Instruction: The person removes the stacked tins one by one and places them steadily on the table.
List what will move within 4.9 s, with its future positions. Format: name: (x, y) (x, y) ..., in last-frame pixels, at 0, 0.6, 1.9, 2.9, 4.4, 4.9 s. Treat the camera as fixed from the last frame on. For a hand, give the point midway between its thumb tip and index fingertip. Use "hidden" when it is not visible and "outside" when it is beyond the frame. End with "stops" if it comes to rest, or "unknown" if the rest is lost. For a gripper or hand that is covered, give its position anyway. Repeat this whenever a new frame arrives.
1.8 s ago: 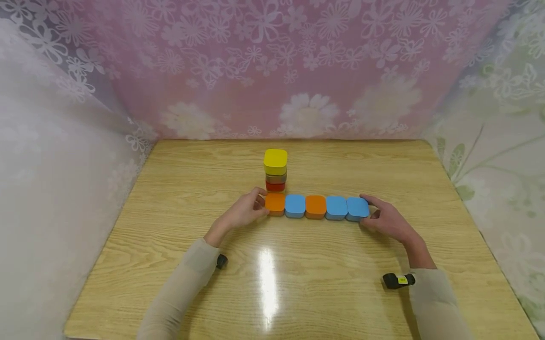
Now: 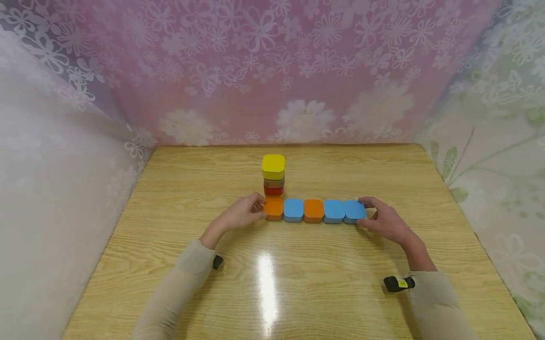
yellow square tin: (273, 166) (273, 166) (273, 167) (295, 170) (293, 189) (293, 190)
left hand: (272, 209) (266, 189) (278, 175) stops
right hand: (363, 210) (347, 193) (284, 166) (304, 172) (301, 189) (302, 189)

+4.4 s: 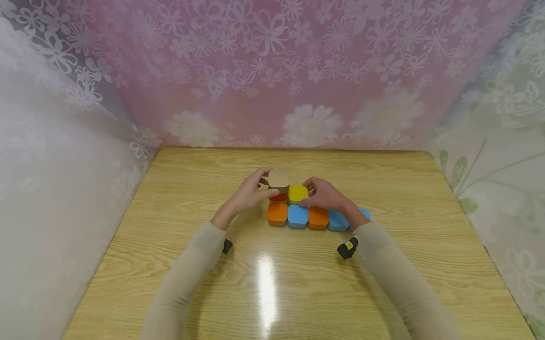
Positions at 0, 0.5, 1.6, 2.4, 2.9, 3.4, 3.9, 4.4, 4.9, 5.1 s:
tan square tin: (278, 181) (278, 181) (278, 181) (278, 181) (278, 181) (278, 181) (279, 182) (287, 181) (300, 182) (307, 184)
right hand: (307, 195) (308, 195) (308, 194) (307, 193) (304, 188) (291, 179) (287, 180) (294, 181) (307, 183) (314, 184)

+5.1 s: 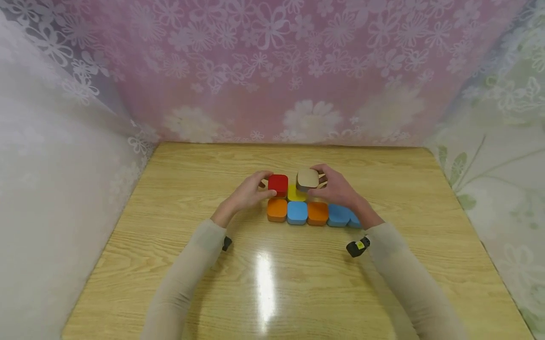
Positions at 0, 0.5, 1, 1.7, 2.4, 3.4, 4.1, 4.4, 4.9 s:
tan square tin: (307, 180) (317, 184) (319, 188) (317, 190) stops
right hand: (314, 181) (324, 184) (327, 188) (324, 190) (322, 185) (323, 187) (315, 180) (293, 183) (285, 183)

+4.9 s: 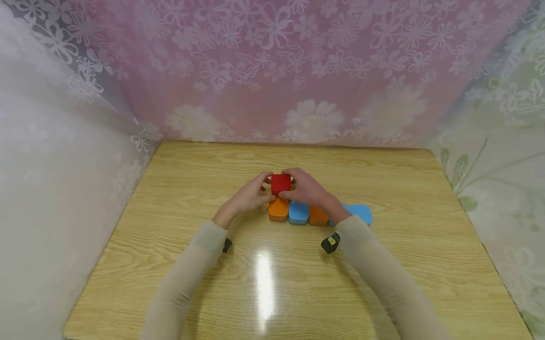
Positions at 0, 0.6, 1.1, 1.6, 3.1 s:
red square tin: (281, 184) (311, 176) (336, 179) (341, 189) (338, 193)
right hand: (287, 183) (317, 175) (342, 180) (347, 188) (342, 189)

